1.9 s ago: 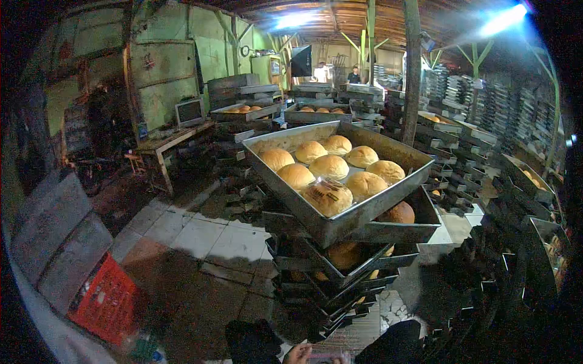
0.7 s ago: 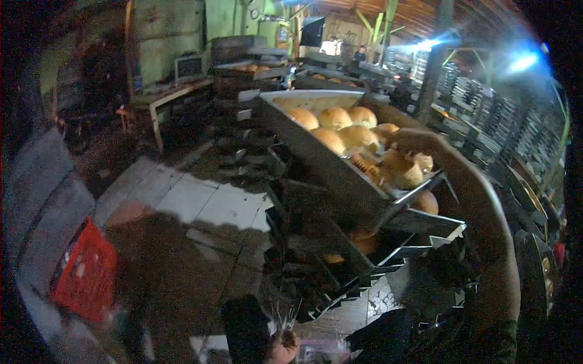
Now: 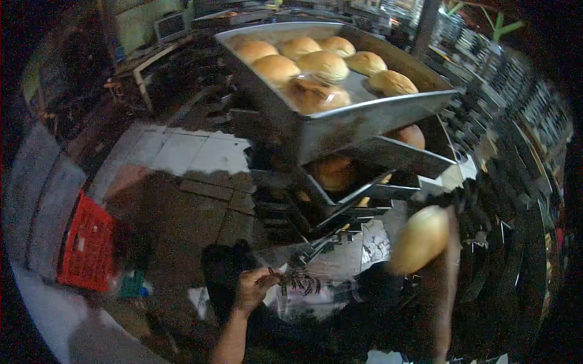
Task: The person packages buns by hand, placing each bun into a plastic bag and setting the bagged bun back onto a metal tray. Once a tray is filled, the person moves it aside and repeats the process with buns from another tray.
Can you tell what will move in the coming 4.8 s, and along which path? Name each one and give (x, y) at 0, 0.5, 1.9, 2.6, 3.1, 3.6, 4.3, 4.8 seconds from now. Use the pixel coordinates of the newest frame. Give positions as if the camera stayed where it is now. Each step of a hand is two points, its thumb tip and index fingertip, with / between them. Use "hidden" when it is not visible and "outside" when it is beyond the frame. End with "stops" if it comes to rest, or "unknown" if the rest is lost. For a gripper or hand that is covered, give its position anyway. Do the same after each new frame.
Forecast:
golden round bun: (421, 239) (291, 293) (235, 264) (241, 311) (249, 315) (244, 319) (360, 84) (360, 84)
clear printed plastic bag: (299, 278) (251, 274) (237, 263) (239, 307) (248, 309) (244, 319) (360, 82) (360, 82)
left hand: (274, 274)/(276, 271) (253, 277)/(252, 259) (210, 255)/(229, 243) (232, 305)/(235, 301) (234, 296)/(232, 289) (221, 323)/(221, 312) (249, 291)/(250, 284) (283, 283)/(282, 277)
right hand: (454, 213)/(432, 211) (299, 309)/(309, 286) (316, 347)/(309, 337) (254, 303)/(259, 308) (258, 288)/(262, 288) (267, 341)/(264, 326) (362, 246)/(368, 239) (303, 314)/(305, 303)

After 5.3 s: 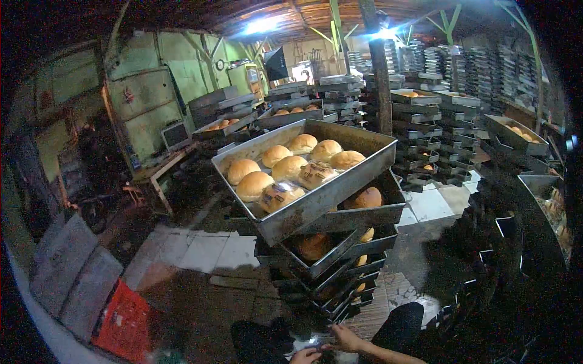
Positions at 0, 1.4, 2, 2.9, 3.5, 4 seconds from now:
golden round bun: (347, 161) (323, 164) (378, 318) (320, 320) (315, 337) (282, 344)
clear printed plastic bag: (312, 343) (305, 332) (319, 338) (280, 338) (275, 330) (269, 330)
left hand: (322, 355)/(322, 350) (293, 335)/(293, 336) (302, 324)/(299, 322) (270, 329)/(268, 327) (262, 320)/(260, 315) (252, 325)/(251, 314)
right hand: (326, 343)/(330, 326) (308, 146)/(315, 149) (381, 290)/(373, 290) (322, 326)/(320, 311) (317, 343)/(310, 320) (279, 360)/(281, 329)

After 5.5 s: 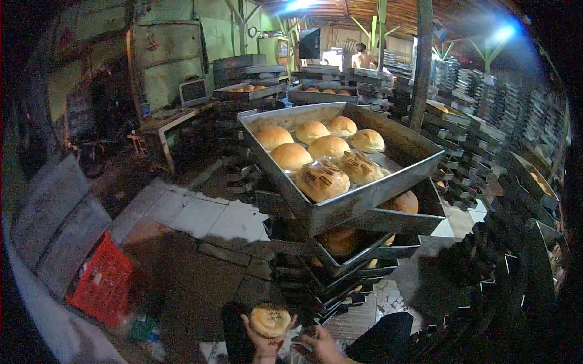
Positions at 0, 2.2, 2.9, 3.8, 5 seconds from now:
golden round bun: (270, 320) (276, 356) (398, 159) stops
clear printed plastic bag: (271, 325) (276, 355) (398, 157) stops
clear printed plastic bag: hidden hidden hidden (316, 355) (307, 324)
left hand: (243, 315)/(268, 304) (249, 354)/(257, 356) (257, 338)/(265, 338) (317, 353)/(320, 349) (292, 333)/(297, 334)
right hand: (304, 338)/(300, 339) outside/(267, 362) (363, 313)/(371, 300) (328, 349)/(325, 341) (268, 134)/(288, 144)

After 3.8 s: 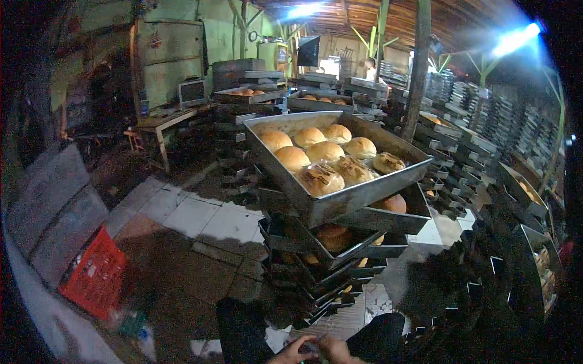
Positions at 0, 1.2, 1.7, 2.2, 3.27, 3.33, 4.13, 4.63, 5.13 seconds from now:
golden round bun: (291, 159) (296, 150) (296, 156) (402, 272) (266, 323) (259, 322) (260, 316) (255, 311) (237, 312)
clear printed plastic bag: (310, 349) (304, 322) (303, 308) (304, 335) (268, 331) (262, 326) (259, 318) (256, 314) (237, 313)
left hand: (311, 345)/(313, 342) (285, 328)/(290, 330) (279, 327)/(281, 326) (273, 320)/(278, 317) (230, 317)/(250, 290) (233, 310)/(255, 293) (245, 306)/(262, 297) (235, 302)/(251, 293) (224, 311)/(236, 299)
right hand: (320, 343)/(317, 336) (271, 137)/(289, 147) (266, 142)/(277, 148) (424, 252)/(410, 247) outside/(285, 329) (274, 357)/(268, 334) outside (297, 339)/(296, 336) (308, 349)/(308, 340)

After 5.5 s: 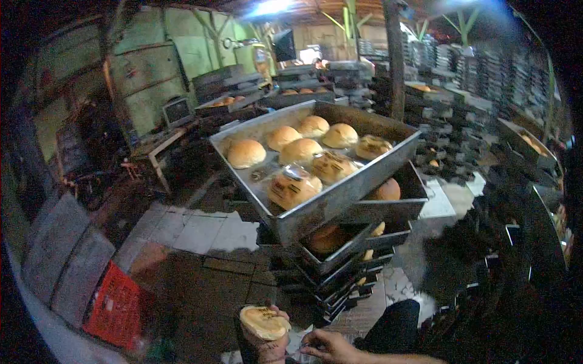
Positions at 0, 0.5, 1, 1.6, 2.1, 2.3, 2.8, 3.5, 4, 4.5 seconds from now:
golden round bun: (264, 322) (271, 326) (264, 324) (257, 321) (302, 324) (409, 106) (260, 167) stops
clear printed plastic bag: (266, 324) (275, 326) (266, 323) (257, 320) (299, 324) (408, 102) (260, 166) stops
clear printed plastic bag: hidden hidden hidden hidden hidden hidden hidden (322, 346) (325, 339) (305, 314)
left hand: (243, 319)/(256, 305) (253, 323)/(268, 312) unknown
right hand: (309, 346)/(312, 341) (301, 345)/(297, 320) unknown

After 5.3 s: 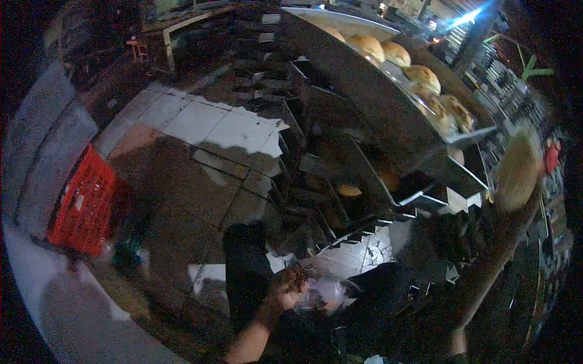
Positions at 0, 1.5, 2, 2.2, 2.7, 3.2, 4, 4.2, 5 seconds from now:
golden round bun: (519, 168) (336, 286) (331, 270) (303, 267) (283, 262) (255, 254) (291, 312) (284, 309) (297, 308)
clear printed plastic bag: (303, 273) (341, 281) (342, 272) (312, 270) (290, 267) (260, 257) (296, 312) (289, 306) (304, 299)
left hand: (289, 269)/(298, 270) (323, 275)/(321, 260) (298, 264)/(317, 247) (276, 256)/(301, 239) (260, 248)/(281, 240) (239, 250)/(259, 240) (280, 309)/(277, 308) (265, 290)/(262, 285) (274, 300)/(278, 294)
right hand: (461, 190)/(446, 160) (343, 308)/(352, 287) (356, 312)/(363, 288) (312, 312)/(305, 291) (326, 293)/(325, 285) (350, 340)/(336, 323) (313, 306)/(313, 305) (313, 286)/(315, 290) (327, 292)/(323, 286)

